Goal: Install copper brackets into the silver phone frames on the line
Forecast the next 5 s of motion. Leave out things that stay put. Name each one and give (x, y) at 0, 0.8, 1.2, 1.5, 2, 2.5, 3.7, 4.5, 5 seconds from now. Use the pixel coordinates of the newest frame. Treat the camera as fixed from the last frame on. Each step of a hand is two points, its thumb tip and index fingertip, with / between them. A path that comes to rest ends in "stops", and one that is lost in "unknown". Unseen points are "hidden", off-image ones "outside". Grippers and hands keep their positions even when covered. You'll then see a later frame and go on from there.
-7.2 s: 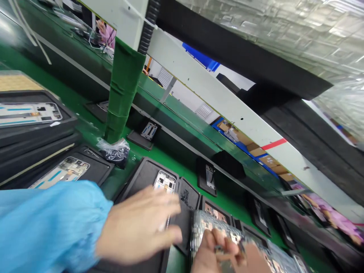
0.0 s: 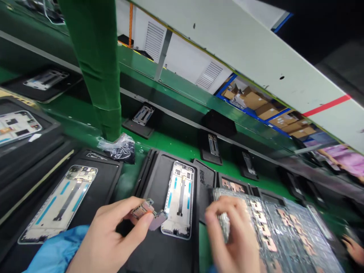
copper bracket board: (149, 214) (165, 228) (162, 238) (161, 236) (160, 236) (158, 233) hidden (184, 172) (182, 171)
left hand: (151, 211)/(150, 216) (161, 231)/(165, 224) (164, 232)/(164, 243) (163, 227)/(164, 240) (164, 225)/(160, 241) (166, 223)/(159, 237) (192, 201)/(192, 183) unknown
right hand: (207, 208)/(204, 211) (181, 227)/(175, 230) (183, 231)/(178, 242) (182, 234)/(176, 238) (183, 234)/(177, 247) (176, 224)/(175, 245) unknown

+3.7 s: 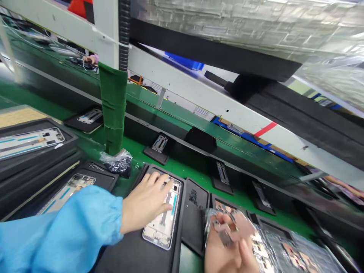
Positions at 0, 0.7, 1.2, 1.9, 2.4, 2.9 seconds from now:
copper bracket board: hidden (170, 184) (168, 183) (172, 185) (176, 166) hidden
black tray with silver phone frame: (151, 224) (151, 224) (151, 224) (151, 224) (152, 189) (204, 167)

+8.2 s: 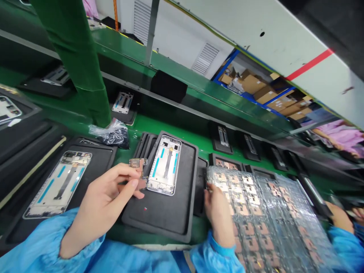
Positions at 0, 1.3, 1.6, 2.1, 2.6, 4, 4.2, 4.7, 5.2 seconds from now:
copper bracket board: (138, 171) (174, 188) (177, 194) (177, 190) (172, 186) (180, 196) (180, 189) (197, 173) (190, 144)
left hand: (139, 177)/(136, 178) (178, 206)/(185, 204) (182, 214)/(188, 227) (178, 207)/(182, 216) (168, 200)/(180, 193) (161, 222)/(182, 214) (167, 217)/(184, 213) (196, 181)/(192, 173) (167, 162)/(176, 154)
right hand: (210, 187)/(206, 184) (204, 206)/(197, 208) (194, 215)/(188, 216) (190, 211)/(186, 215) (180, 201)/(176, 209) (195, 220)/(192, 224) (206, 235)/(196, 205) (210, 184)/(209, 185) (194, 149)/(192, 143)

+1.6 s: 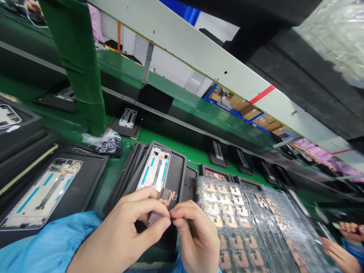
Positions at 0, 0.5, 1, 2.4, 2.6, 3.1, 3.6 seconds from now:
copper bracket board: (164, 202) (164, 198) (161, 194) (168, 203) (168, 196) (184, 181) (179, 154)
left hand: (166, 215)/(171, 228) (162, 210)/(166, 218) (154, 204)/(166, 198) (146, 224)/(166, 215) (151, 217)/(167, 213) (179, 184)/(177, 177) (156, 169)/(165, 162)
right hand: (177, 216)/(171, 218) (174, 213)/(169, 216) (166, 205)/(162, 214) (176, 219)/(176, 227) (185, 231)/(179, 207) (192, 188)/(189, 187) (180, 157)/(178, 151)

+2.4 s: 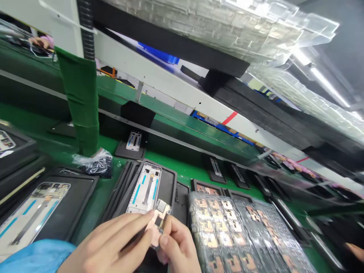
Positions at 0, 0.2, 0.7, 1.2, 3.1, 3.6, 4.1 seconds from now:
copper bracket board: (158, 221) (158, 213) (173, 196) (169, 169) (154, 171) (154, 171) (194, 175)
black tray with silver phone frame: (148, 205) (148, 205) (148, 205) (148, 205) (148, 205) (148, 205) (197, 217)
left hand: (136, 243)/(155, 230) (141, 232)/(156, 227) (167, 198)/(165, 192) (146, 186)/(155, 179) (130, 183)/(132, 182) unknown
right hand: (164, 232)/(165, 244) (172, 243)/(168, 221) (179, 201)/(176, 199) (169, 173)/(167, 167) (182, 186)/(176, 174) unknown

